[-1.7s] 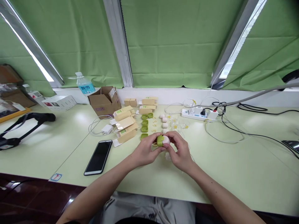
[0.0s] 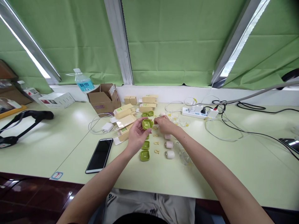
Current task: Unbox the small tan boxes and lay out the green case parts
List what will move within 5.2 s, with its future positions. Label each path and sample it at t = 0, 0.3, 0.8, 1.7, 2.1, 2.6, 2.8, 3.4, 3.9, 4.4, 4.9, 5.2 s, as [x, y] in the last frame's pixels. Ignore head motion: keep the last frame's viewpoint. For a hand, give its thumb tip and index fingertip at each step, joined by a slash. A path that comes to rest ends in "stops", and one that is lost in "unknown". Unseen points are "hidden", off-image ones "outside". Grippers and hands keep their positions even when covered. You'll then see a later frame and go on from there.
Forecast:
green square case base: [147, 124] [147, 125] [148, 125] [161, 142] [161, 142] [161, 142] [160, 141] [143, 124] stops
small gold ring clip: hidden hidden [155, 125] hidden hidden hidden hidden [163, 137] [158, 146] stops
left hand: [153, 128]/[148, 119] [153, 129]/[148, 119] [154, 130]/[149, 120] [166, 151]/[168, 138] [167, 151]/[167, 137] [167, 150]/[167, 137] [166, 149]/[165, 136] [151, 129]/[144, 119] [149, 126]/[141, 118] [150, 127]/[142, 118] [150, 127]/[143, 118] [150, 129]/[144, 119]
right hand: [163, 128]/[156, 126] [162, 128]/[157, 126] [168, 119]/[165, 120] [166, 140]/[164, 143] [167, 140]/[163, 142] [167, 140]/[163, 142] [167, 140]/[163, 141] [167, 137]/[167, 138] [160, 144]/[162, 146] [164, 145]/[164, 146] [161, 145]/[160, 148] [175, 133]/[173, 135]

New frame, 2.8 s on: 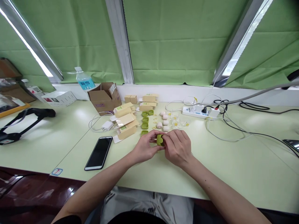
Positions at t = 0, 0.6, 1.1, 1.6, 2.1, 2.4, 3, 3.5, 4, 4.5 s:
green square case base: [159, 139] [143, 122] [142, 121] [143, 121] [143, 121] [144, 122] [133, 134] [137, 160] [149, 163] [149, 163]
small gold ring clip: hidden [162, 136] [157, 145] stops
left hand: [165, 148]/[165, 135] [150, 127]/[143, 118] [148, 125]/[141, 116] [149, 125]/[142, 117] [149, 125]/[142, 117] [149, 128]/[143, 118] [136, 138]/[136, 130] [137, 164]/[140, 153] [146, 168]/[151, 158] [128, 125]/[129, 119]
right hand: [166, 139]/[162, 139] [167, 136]/[166, 137] [160, 143]/[161, 145] [163, 144]/[163, 145] [160, 144]/[159, 147] [175, 132]/[172, 134] [190, 129]/[189, 131] [190, 130]/[189, 133] stops

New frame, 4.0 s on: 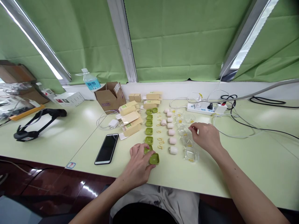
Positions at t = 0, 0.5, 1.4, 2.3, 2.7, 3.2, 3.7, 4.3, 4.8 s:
small tan box: [138, 98] [138, 98] [138, 98] [139, 93] [139, 90] [166, 122] [166, 128] [167, 127] [170, 125]
left hand: [151, 164]/[156, 154] [133, 122]/[133, 117] [143, 101]/[139, 93] unknown
right hand: [192, 127]/[192, 130] [192, 127]/[192, 130] [188, 128]/[188, 132] [186, 129]/[186, 133] [187, 128]/[186, 130] [163, 128]/[165, 111] [166, 132]/[163, 120] [168, 132]/[166, 120] [168, 130]/[170, 118]

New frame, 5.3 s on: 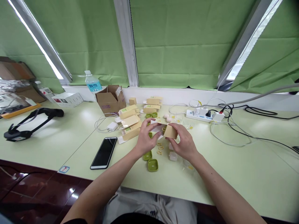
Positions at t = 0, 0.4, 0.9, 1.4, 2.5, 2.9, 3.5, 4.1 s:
small tan box: [171, 132] [167, 134] [175, 127] [174, 127] [175, 129] [172, 129] [171, 129] [173, 127]
green case with roller: hidden hidden [141, 118] [137, 144] hidden hidden hidden [130, 150]
clear plastic case cover: hidden hidden hidden hidden hidden [164, 141] [161, 128] [137, 145]
left hand: [160, 131]/[161, 125] [160, 130]/[159, 132] [137, 118]/[133, 120] [136, 141]/[134, 143] [165, 139]/[172, 134] [174, 147]/[176, 135] [159, 132]/[160, 129] [134, 147]/[136, 148]
right hand: [168, 136]/[169, 124] [166, 138]/[166, 126] [170, 131]/[176, 122] [171, 132]/[176, 122] [176, 133]/[173, 122] [176, 133]/[168, 120] [170, 133]/[170, 119] [172, 132]/[173, 119]

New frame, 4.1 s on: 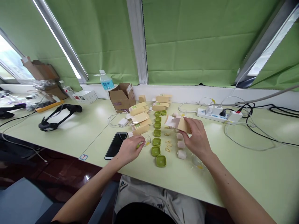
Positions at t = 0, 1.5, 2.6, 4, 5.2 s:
green case with roller: [139, 145] [143, 135] hidden [146, 138] [146, 138]
left hand: [144, 143]/[145, 144] [145, 138]/[146, 129] [158, 136]/[160, 126] [179, 136]/[175, 121] [180, 132]/[175, 124]
right hand: [181, 129]/[183, 117] [181, 130]/[182, 117] [187, 125]/[179, 121] [181, 130]/[181, 122] [184, 127]/[182, 121]

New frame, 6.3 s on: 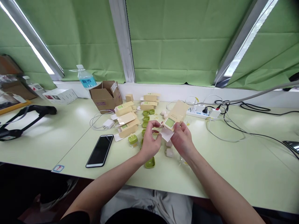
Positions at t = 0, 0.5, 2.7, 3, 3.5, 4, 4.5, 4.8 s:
small tan box: [175, 117] [175, 120] [129, 90] [141, 93] [138, 101] [137, 104] stops
left hand: [163, 133]/[160, 126] [164, 134]/[166, 128] [127, 92]/[125, 91] [134, 93]/[135, 90] [136, 100]/[134, 98] [138, 99]/[141, 96] [136, 143]/[134, 133] [138, 139]/[136, 132]
right hand: [176, 122]/[174, 119] [178, 120]/[175, 120] [166, 126]/[164, 127] [168, 126]/[165, 126] [167, 125]/[164, 126] [167, 126]/[166, 125] [164, 130]/[163, 129] [161, 136]/[159, 130]

